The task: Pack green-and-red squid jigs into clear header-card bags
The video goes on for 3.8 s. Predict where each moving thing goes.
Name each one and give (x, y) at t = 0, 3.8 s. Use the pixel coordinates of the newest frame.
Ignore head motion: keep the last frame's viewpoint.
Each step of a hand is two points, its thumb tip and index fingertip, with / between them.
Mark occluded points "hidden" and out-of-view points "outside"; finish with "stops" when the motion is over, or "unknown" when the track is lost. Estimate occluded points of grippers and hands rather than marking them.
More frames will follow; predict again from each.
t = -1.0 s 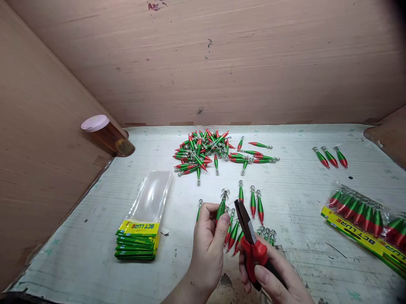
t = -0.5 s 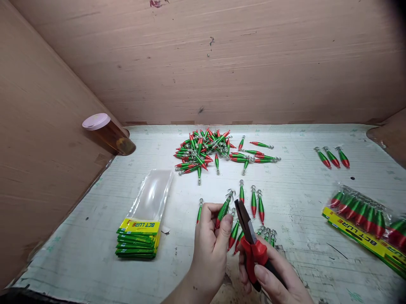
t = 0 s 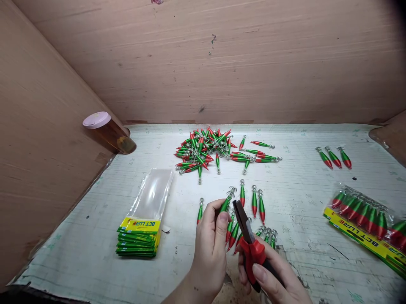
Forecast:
green-and-red squid jig: (225, 206) (230, 187)
left hand: (224, 212)/(231, 207) (231, 191)/(231, 191)

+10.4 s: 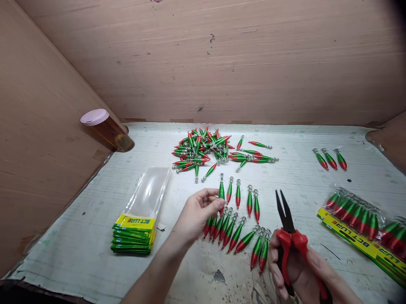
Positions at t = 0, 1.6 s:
red-handled pliers: (291, 237) (298, 233)
left hand: (225, 200)/(221, 195) (216, 174)/(213, 177)
right hand: (303, 247)/(277, 245) (307, 245)/(283, 238)

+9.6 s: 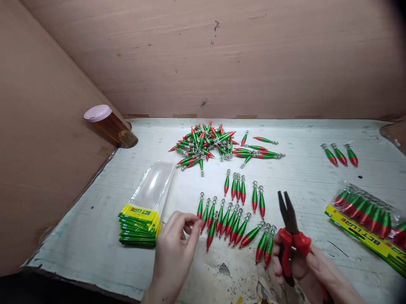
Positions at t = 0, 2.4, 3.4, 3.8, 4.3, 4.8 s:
red-handled pliers: (293, 237) (266, 257) (264, 258) (263, 259) (262, 253) (263, 247)
green-and-red squid jig: (211, 233) (224, 228) (228, 229) (228, 228) (227, 223) (225, 219)
left hand: (198, 221)/(199, 223) (222, 237)/(222, 232) (225, 245)/(228, 232) (226, 243)/(228, 234) (227, 233)/(226, 228) (225, 228)/(225, 223)
right hand: (300, 251)/(277, 244) (262, 261)/(259, 244) unknown

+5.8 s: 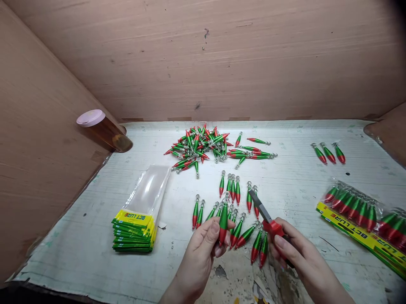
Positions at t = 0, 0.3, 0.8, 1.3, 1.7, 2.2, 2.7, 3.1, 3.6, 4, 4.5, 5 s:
red-handled pliers: (271, 226) (262, 235) (293, 209) stops
green-and-red squid jig: (223, 221) (224, 220) (210, 188) (215, 184) stops
green-and-red squid jig: hidden hidden hidden hidden (183, 161) (182, 161) (176, 161) (200, 186) (217, 196) (225, 202) (227, 207) (223, 206)
green-and-red squid jig: hidden hidden hidden (265, 154) (265, 154) (266, 154) (252, 151) (254, 154) (261, 154) stops
left hand: (219, 221)/(233, 227) (221, 219)/(231, 225) (212, 194)/(209, 196) (206, 176)/(201, 176) (182, 166)/(181, 162) (182, 164)/(182, 163) (180, 163)/(176, 161) (206, 189)/(200, 183) (219, 200)/(218, 195) (220, 200)/(232, 207) (223, 201)/(237, 213) (225, 209)/(229, 207)
right hand: (275, 233)/(266, 233) (273, 239)/(257, 238) (287, 212)/(305, 210) (285, 204)/(299, 197) (237, 156)/(237, 157) (234, 150)/(235, 150) (259, 152)/(257, 155) (256, 161)/(255, 164) (243, 191)/(239, 187) (243, 187)/(247, 192) (241, 184)/(248, 192) (241, 189)/(240, 191)

